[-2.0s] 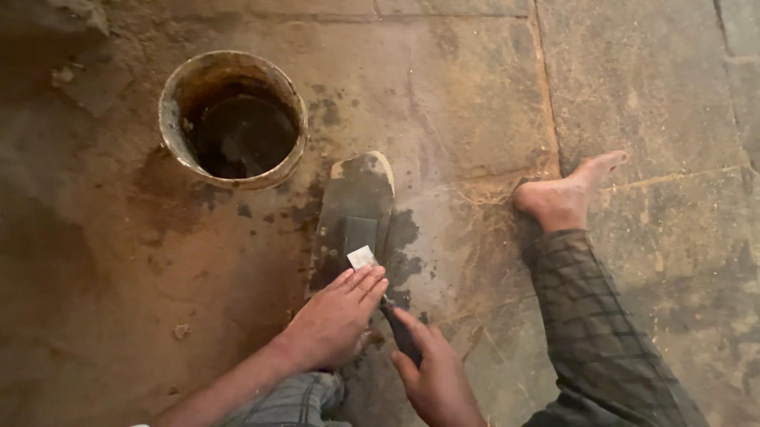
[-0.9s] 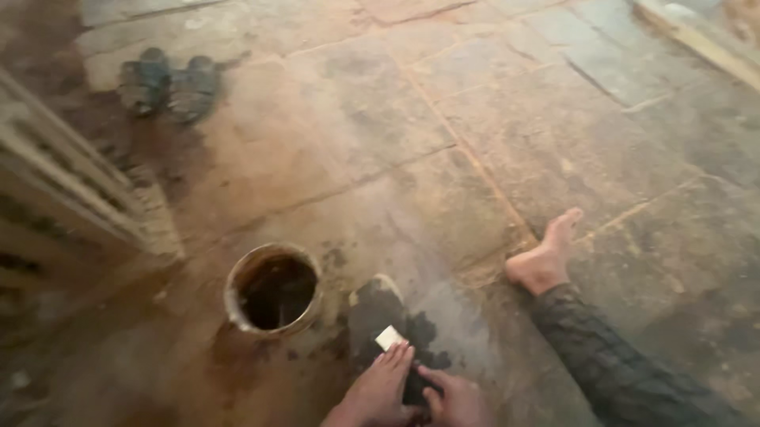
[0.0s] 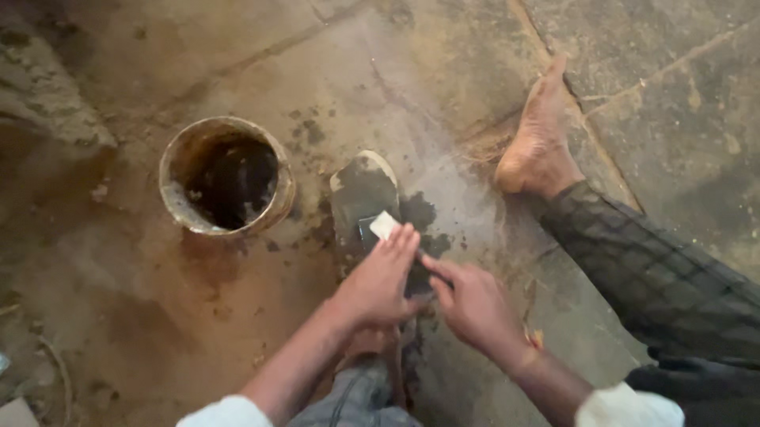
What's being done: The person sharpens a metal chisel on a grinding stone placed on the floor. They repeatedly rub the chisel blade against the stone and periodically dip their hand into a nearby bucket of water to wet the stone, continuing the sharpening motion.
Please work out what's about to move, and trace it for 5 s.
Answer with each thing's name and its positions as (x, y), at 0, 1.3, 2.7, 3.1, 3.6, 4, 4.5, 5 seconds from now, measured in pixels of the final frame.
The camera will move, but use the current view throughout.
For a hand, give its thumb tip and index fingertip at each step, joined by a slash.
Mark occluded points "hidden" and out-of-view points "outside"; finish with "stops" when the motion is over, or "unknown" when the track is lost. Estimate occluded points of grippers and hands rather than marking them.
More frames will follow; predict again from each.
metal chisel with dark handle: (417, 254) (437, 323) (435, 328) (416, 294) (429, 312) (425, 282) (433, 293) (440, 312)
left hand: (425, 317)/(411, 239) (436, 379)/(428, 289) (418, 385)/(420, 306) (418, 349)/(407, 266) (434, 359)/(418, 270) (436, 346)/(421, 258) (445, 357)/(430, 267) (449, 359)/(432, 272)
right hand: (445, 294)/(437, 274) (460, 346)/(451, 320) (453, 345)/(441, 319) (431, 325)/(421, 296) (442, 334)/(434, 305) (448, 314)/(440, 292) (455, 319)/(447, 296) (460, 325)/(451, 302)

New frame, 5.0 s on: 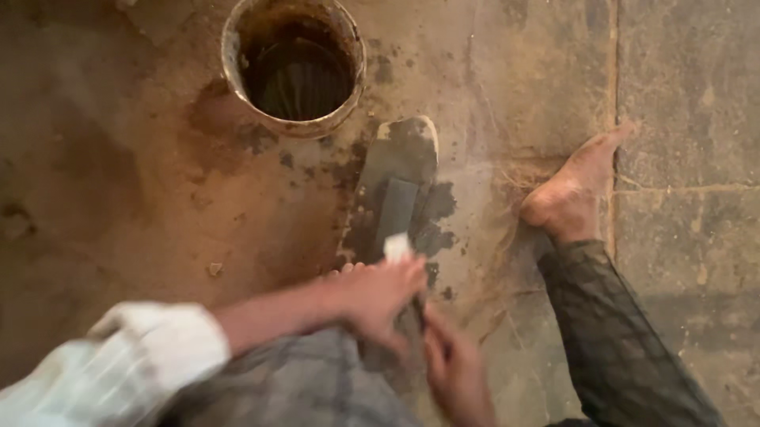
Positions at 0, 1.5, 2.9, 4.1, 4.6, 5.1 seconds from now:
metal chisel with dark handle: (417, 300) (397, 273) (413, 313) (463, 261) stops
left hand: (408, 345)/(425, 261) (420, 270)/(444, 241) (403, 355)/(423, 268) (411, 223)/(398, 190) (386, 264)/(400, 264) (368, 94)/(372, 57)
right hand: (429, 319)/(430, 295) (422, 263)/(422, 240) (428, 329)/(425, 303) (470, 299)/(473, 276) stops

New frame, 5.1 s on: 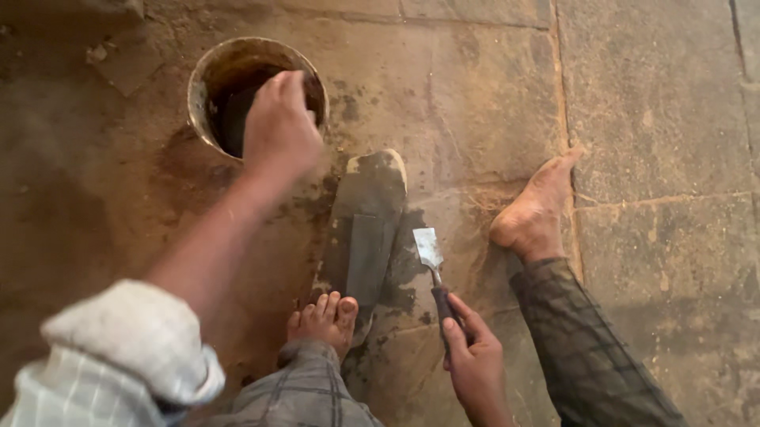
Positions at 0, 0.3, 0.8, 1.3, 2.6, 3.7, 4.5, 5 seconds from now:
metal chisel with dark handle: (438, 285) (421, 288) (393, 291) (391, 292) (384, 330) (390, 334) (390, 293) (387, 305)
left hand: (330, 133)/(332, 99) (352, 296)/(334, 286) (379, 306)/(375, 258) (373, 352)/(386, 271) (365, 387)/(384, 293) (379, 392)/(392, 297) (389, 355)/(397, 263) (376, 370)/(390, 280)
right hand: (445, 323)/(448, 298) (431, 331)/(432, 306) (402, 329)/(402, 301) (405, 329)/(404, 306) (395, 357)/(394, 326) (408, 365)/(407, 340) (403, 330)/(399, 303) (395, 342)/(395, 313)

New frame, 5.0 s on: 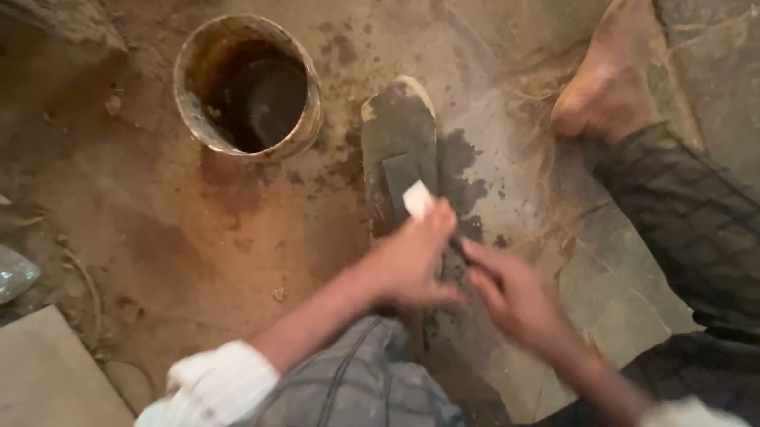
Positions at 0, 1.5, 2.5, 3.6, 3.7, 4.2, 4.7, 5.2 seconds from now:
metal chisel with dark handle: (452, 240) (456, 279) (459, 282) (464, 259) (452, 200) (456, 215) (452, 204) (442, 198)
left hand: (460, 304)/(450, 212) (456, 325)/(447, 232) (457, 320)/(450, 227) (468, 317)/(460, 222) (462, 258)/(443, 170) (460, 277)/(448, 183) (465, 272)/(448, 177) (456, 261)/(439, 168)
right hand: (471, 273)/(463, 245) (466, 291)/(457, 261) (470, 290)/(460, 262) (488, 286)/(480, 260) (479, 231)/(470, 211) (482, 244)/(471, 222) (481, 241)/(471, 218) (470, 234)/(461, 212)

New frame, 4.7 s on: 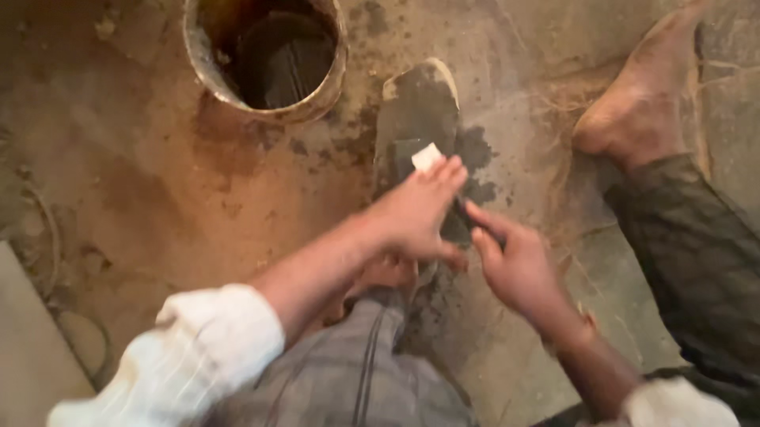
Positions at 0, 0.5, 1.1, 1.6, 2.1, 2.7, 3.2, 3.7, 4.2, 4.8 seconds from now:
metal chisel with dark handle: (458, 202) (449, 194) (450, 180) (450, 187) (447, 185) (451, 207) (458, 205) (453, 206) (452, 215) (455, 272)
left hand: (461, 273)/(459, 173) (454, 260)/(453, 162) (456, 249)/(450, 151) (459, 254)/(451, 156) (459, 249)/(449, 154) (467, 272)/(455, 175) (464, 281)/(462, 175) (456, 282)/(456, 180) (449, 287)/(453, 190) (447, 321)/(454, 219)
right hand: (482, 244)/(475, 219) (472, 235)/(465, 211) (468, 218)/(462, 193) (469, 227)/(463, 199) (473, 231)/(467, 207) (465, 246)/(460, 219) (472, 246)/(466, 220) (468, 251)/(460, 222) (465, 257)/(459, 229) (470, 288)/(464, 259)

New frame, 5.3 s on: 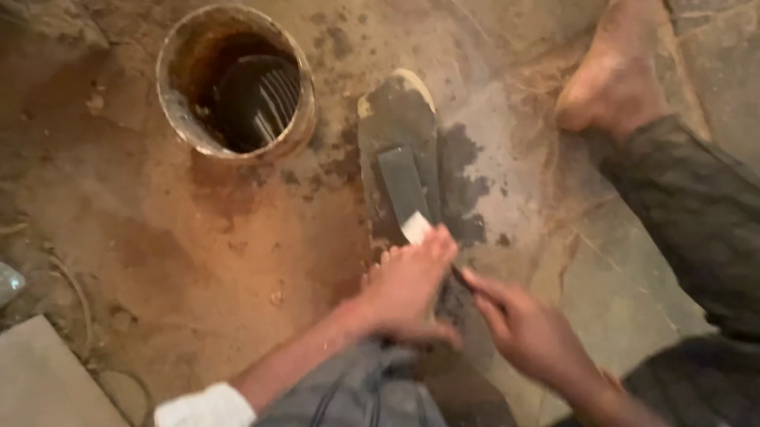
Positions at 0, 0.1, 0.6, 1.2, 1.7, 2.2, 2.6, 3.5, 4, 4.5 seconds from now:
metal chisel with dark handle: (454, 268) (450, 257) (452, 256) (438, 213) (437, 209) (438, 212) (456, 256) (455, 263) (458, 258) (459, 256)
left hand: (454, 315)/(442, 216) (453, 319)/(441, 219) (445, 315)/(440, 224) (444, 282)/(433, 190) (447, 279)/(433, 188) (450, 276)/(433, 185) (459, 315)/(447, 220) (462, 307)/(451, 209) (471, 304)/(458, 203) (467, 302)/(455, 205)
right hand: (467, 281)/(454, 249) (473, 286)/(461, 255) (472, 280)/(460, 251) (466, 249)/(455, 224) (464, 249)/(453, 224) (464, 245)/(453, 221) (475, 279)/(465, 251) (470, 274)/(460, 248) (479, 273)/(468, 247) (477, 269)/(465, 244)

